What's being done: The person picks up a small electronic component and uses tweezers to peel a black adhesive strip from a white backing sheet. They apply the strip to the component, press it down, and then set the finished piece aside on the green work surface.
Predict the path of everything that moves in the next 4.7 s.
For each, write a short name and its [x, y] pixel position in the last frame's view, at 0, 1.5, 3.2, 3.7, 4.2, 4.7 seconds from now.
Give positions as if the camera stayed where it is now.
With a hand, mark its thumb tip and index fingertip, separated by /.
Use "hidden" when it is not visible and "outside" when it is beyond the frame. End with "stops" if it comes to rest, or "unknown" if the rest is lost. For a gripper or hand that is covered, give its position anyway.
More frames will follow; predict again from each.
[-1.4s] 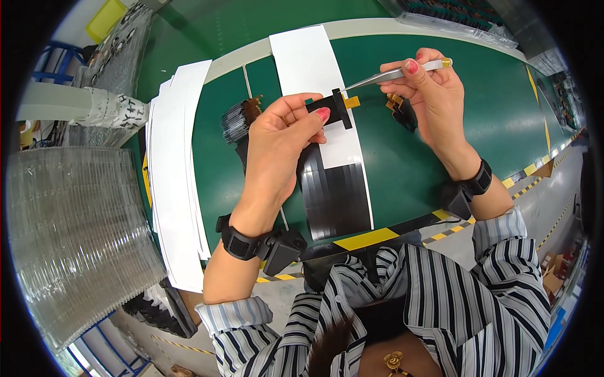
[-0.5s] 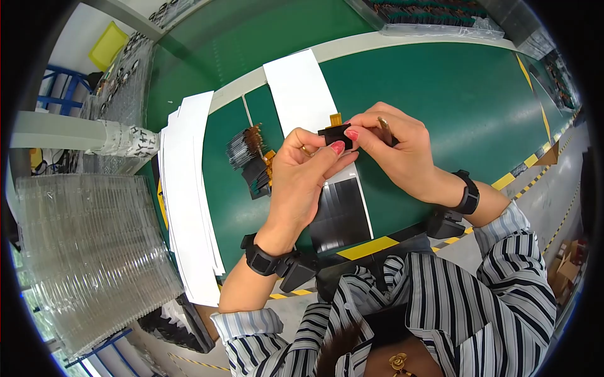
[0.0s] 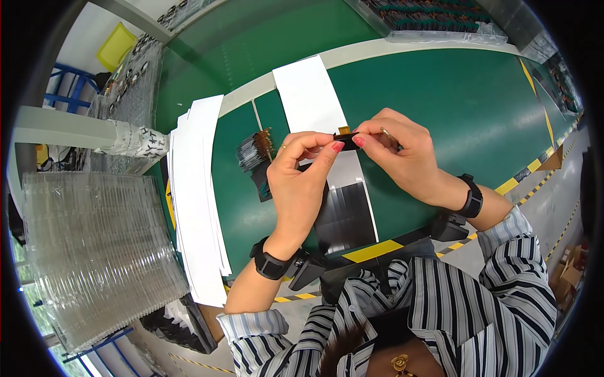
metal tweezers with yellow end: [390, 138] [365, 128] hidden [388, 111] [391, 118] [389, 108]
black component with gold flex tab: hidden hidden [262, 173] [288, 143] [311, 140] [324, 148]
black adhesive strip: hidden [324, 173] hidden [333, 153] [335, 158] [337, 151]
left hand: [337, 148]/[327, 144] [330, 212]/[320, 188] [265, 202]/[268, 187] [281, 145]/[281, 128] [307, 141]/[302, 125] [318, 149]/[313, 134]
right hand: [362, 139]/[364, 133] [362, 122]/[354, 131] unknown

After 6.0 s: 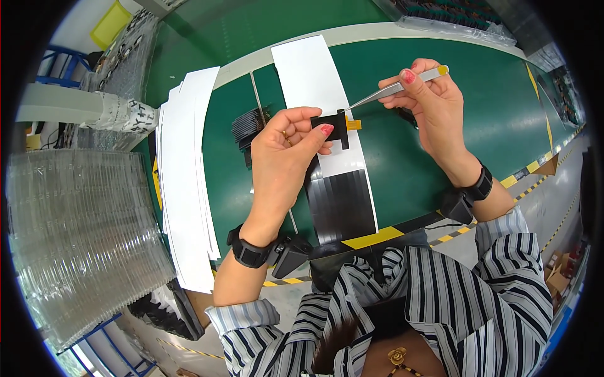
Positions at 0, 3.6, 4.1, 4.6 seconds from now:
metal tweezers with yellow end: hidden [392, 88] [404, 130] [389, 125]
black component with gold flex tab: [328, 127] hidden [317, 116] [346, 129]
black adhesive strip: [343, 129] [344, 131] [321, 107] [342, 123]

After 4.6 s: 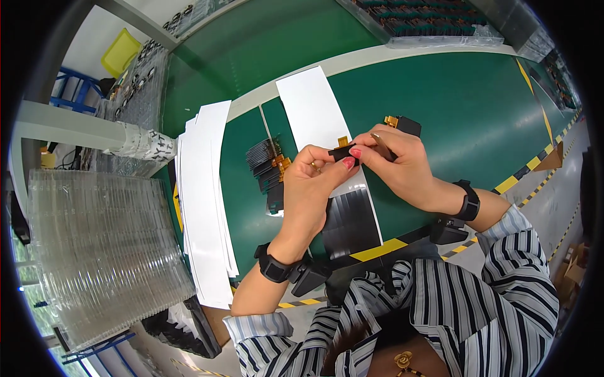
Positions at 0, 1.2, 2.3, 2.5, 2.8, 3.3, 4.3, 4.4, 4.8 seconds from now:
metal tweezers with yellow end: [383, 147] [415, 127] [366, 136] [357, 141] [359, 144] [364, 135] [390, 105] [396, 101] [398, 118]
black component with gold flex tab: [345, 155] [407, 129] hidden hidden hidden hidden hidden hidden hidden
black component with gold flex tab: hidden hidden hidden hidden hidden [285, 192] [281, 139] [298, 128] [319, 137]
black adhesive strip: hidden hidden [321, 182] [321, 182] [322, 183] [324, 169] [342, 148] [347, 141] [345, 151]
left hand: [344, 158]/[335, 156] [332, 154]/[324, 130] [335, 228]/[325, 207] [335, 227]/[324, 205] [337, 226]/[326, 205] [284, 207]/[281, 187] [282, 154]/[281, 139] [297, 138]/[297, 125] [317, 140]/[317, 130]
right hand: [360, 151]/[359, 143] [413, 133]/[410, 114] [368, 121]/[356, 131] [359, 131]/[349, 139] [361, 130]/[351, 140] [371, 117]/[358, 127] [404, 89]/[392, 87] [415, 85]/[406, 80] [411, 103]/[408, 97]

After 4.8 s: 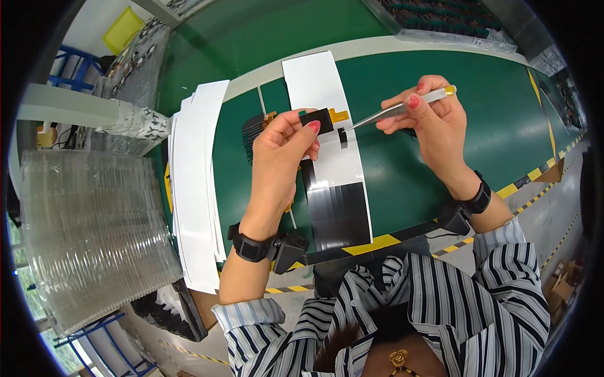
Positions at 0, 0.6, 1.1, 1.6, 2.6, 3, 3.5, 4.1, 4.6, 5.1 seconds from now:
metal tweezers with yellow end: [402, 108] [400, 103] [425, 100] [395, 134] [368, 144] [441, 97] [391, 142] [357, 143] [359, 127] [354, 138]
black component with gold flex tab: [317, 122] [331, 131] [330, 131] [347, 133] [343, 149] [419, 109] hidden hidden hidden hidden
left hand: [314, 125]/[315, 114] [328, 134]/[330, 124] [328, 134]/[329, 128] [343, 141]/[334, 140] [330, 150]/[331, 143] [322, 133]/[316, 111] [327, 220]/[321, 203] [323, 231]/[314, 208] [323, 228]/[314, 211] [325, 223]/[312, 212]
right hand: [418, 94]/[415, 88] [417, 89]/[413, 87] [426, 93]/[424, 80] [368, 132]/[366, 125] [358, 146]/[355, 139] [426, 105]/[422, 93] [394, 133]/[387, 137] [360, 132]/[349, 135] [361, 120]/[349, 124] [357, 126]/[345, 130]

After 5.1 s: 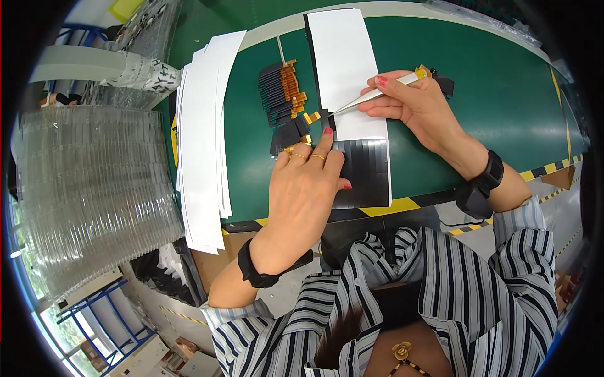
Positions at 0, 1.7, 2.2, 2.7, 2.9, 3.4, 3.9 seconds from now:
metal tweezers with yellow end: [379, 91] [384, 94] [384, 94] [384, 95] [385, 95] [416, 94] [395, 81]
black components with gold flex tabs: hidden [279, 153] [256, 136] stops
black component with gold flex tab: hidden hidden [280, 153] [280, 153] [291, 130] [321, 97] [360, 194]
black adhesive strip: [331, 123] [332, 122] [332, 124] [331, 123] [333, 123] [353, 143] [352, 130]
left hand: [343, 179]/[331, 165] [263, 157]/[272, 144] [250, 143]/[252, 128] [276, 167]/[275, 154] [273, 141]/[275, 129] [316, 95]/[315, 91] [355, 191]/[353, 181]
right hand: [385, 78]/[371, 83] [386, 84]/[371, 86] [387, 85]/[372, 86] [385, 86]/[370, 87] [386, 86]/[372, 86] [442, 68]/[430, 65] [401, 71]/[395, 67]

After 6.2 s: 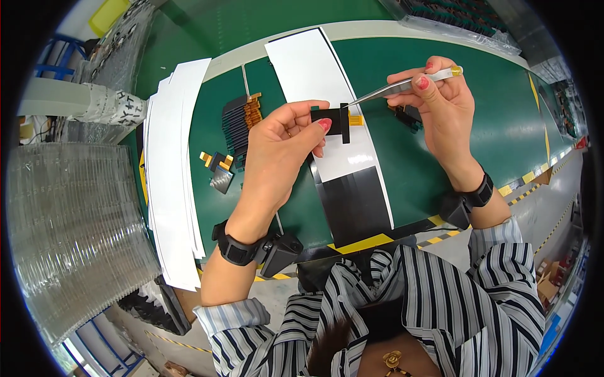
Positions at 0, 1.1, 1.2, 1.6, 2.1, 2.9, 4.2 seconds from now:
metal tweezers with yellow end: [406, 86] [398, 132] [396, 126] [394, 129] [384, 127] [430, 118] [372, 116]
black component with gold flex tab: [328, 122] [349, 128] [352, 130] [355, 130] [353, 129] [406, 104] hidden
left hand: [325, 124]/[328, 107] [347, 136]/[336, 128] [348, 136]/[338, 128] [338, 129]/[333, 122] [342, 129]/[343, 119] [327, 125]/[324, 101] [262, 209]/[251, 189]
right hand: [423, 76]/[423, 68] [372, 125]/[370, 117] [370, 127]/[370, 122] [372, 128]/[372, 123] [369, 130]/[366, 120] [413, 122]/[417, 104] [392, 92]/[370, 101]

